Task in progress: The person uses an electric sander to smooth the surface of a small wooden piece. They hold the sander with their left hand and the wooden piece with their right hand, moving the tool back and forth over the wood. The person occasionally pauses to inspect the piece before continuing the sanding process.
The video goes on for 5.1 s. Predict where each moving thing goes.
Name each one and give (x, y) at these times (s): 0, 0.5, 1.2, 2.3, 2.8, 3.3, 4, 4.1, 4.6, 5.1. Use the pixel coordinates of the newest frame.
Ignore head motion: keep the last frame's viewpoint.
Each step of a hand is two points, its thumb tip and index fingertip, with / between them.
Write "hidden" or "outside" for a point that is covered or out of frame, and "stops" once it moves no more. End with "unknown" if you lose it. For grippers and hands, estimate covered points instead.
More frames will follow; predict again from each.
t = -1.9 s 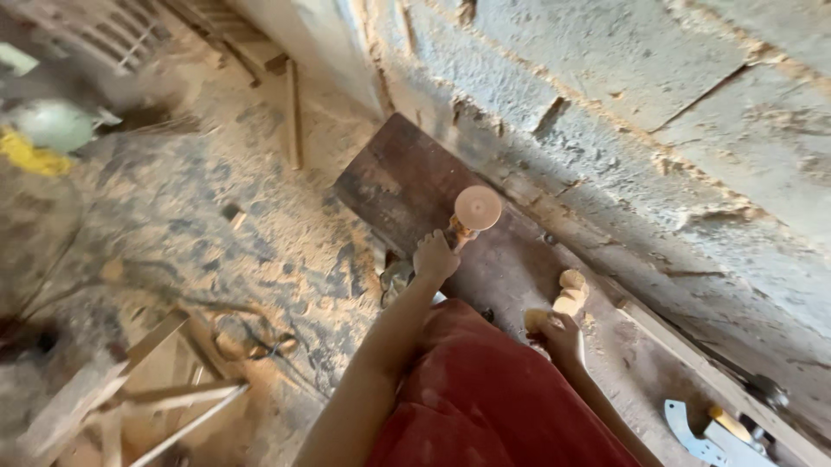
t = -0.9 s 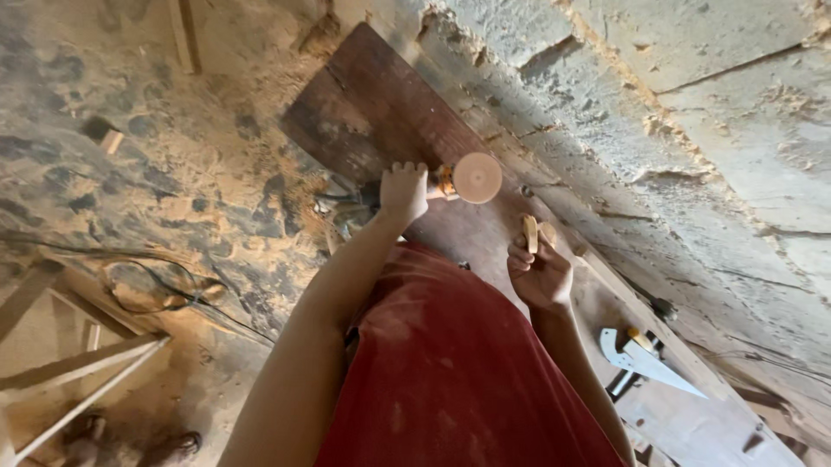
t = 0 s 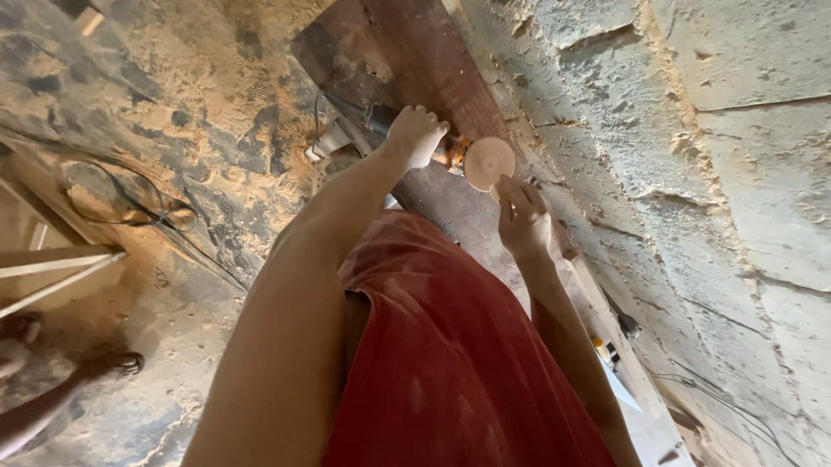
small rounded wooden piece: (501, 191) (490, 177) (489, 173) (491, 181) (490, 178) (490, 171) (494, 178) (491, 177) (488, 178) (484, 170)
right hand: (505, 194)/(502, 178) (499, 192)/(485, 174) (498, 178)/(485, 163) (502, 182)/(491, 174) (498, 177)/(486, 173) (494, 173)/(491, 165) (502, 175)/(503, 168) (499, 173)/(496, 169) (496, 176)/(487, 170) (490, 172)/(490, 168)

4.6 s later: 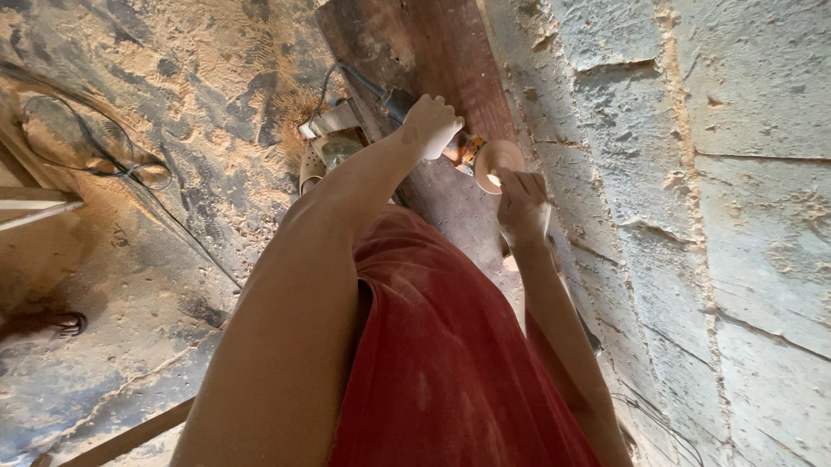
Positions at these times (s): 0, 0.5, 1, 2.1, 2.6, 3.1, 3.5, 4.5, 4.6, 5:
right hand: (505, 178)/(497, 171) (499, 174)/(500, 169) (504, 171)/(508, 159) (500, 167)/(511, 167) (505, 171)/(501, 164) (503, 170)/(499, 161) stops

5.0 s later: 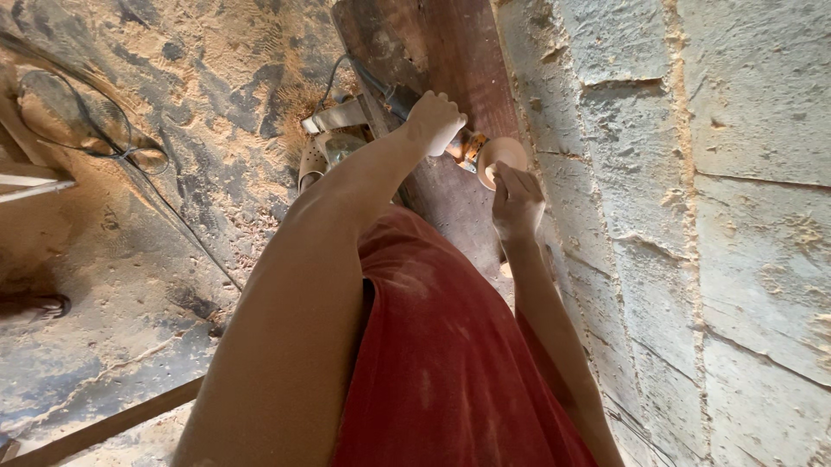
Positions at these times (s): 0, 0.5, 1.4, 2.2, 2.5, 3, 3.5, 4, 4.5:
small rounded wooden piece: (493, 173) (506, 165) (500, 174) (490, 170) (513, 172) (501, 172) (493, 169) (508, 170) (500, 167)
right hand: (500, 174)/(498, 163) (505, 165)/(509, 155) (511, 173)/(499, 167) (498, 174)/(494, 163) (507, 167)/(512, 164) (512, 175)/(501, 165) (503, 172)/(494, 164) (507, 164)/(516, 160) (505, 169)/(504, 160)

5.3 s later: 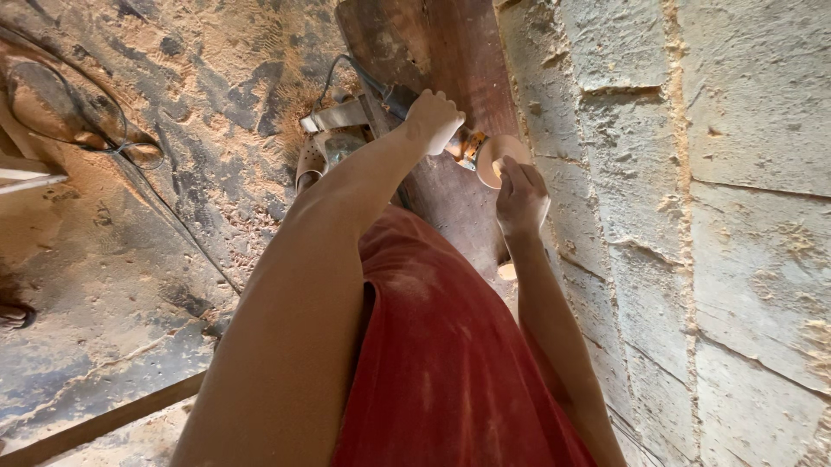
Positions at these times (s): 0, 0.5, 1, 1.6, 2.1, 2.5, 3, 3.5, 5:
small rounded wooden piece: (500, 167) (508, 167) (500, 170) (495, 169) (499, 164) (517, 164) (507, 172) (496, 168) (500, 164)
right hand: (506, 169)/(504, 161) (514, 168)/(517, 157) (506, 173)/(503, 161) (502, 171)/(499, 160) (503, 166)/(501, 154) (523, 165)/(530, 149) (514, 165)/(513, 158) (507, 177)/(497, 158) (510, 168)/(504, 157)

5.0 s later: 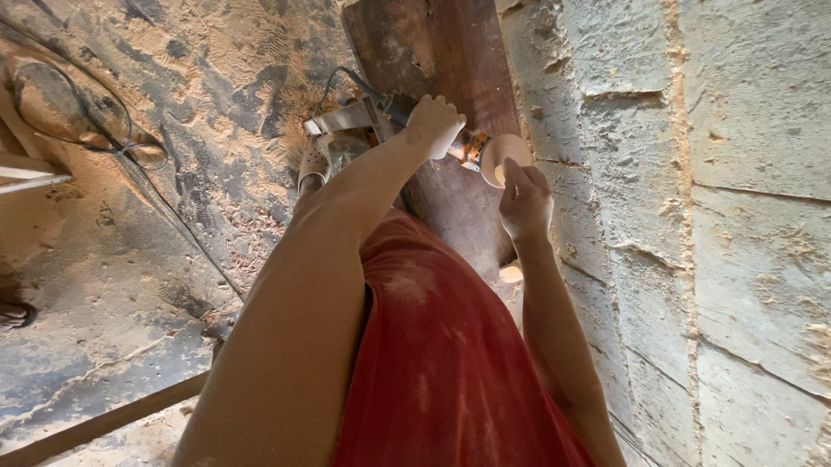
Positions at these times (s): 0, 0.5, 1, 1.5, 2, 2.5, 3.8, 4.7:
right hand: (512, 175)/(506, 164) (511, 176)/(504, 160) (502, 170)/(499, 158) (502, 179)/(502, 173) (499, 181)/(496, 174) stops

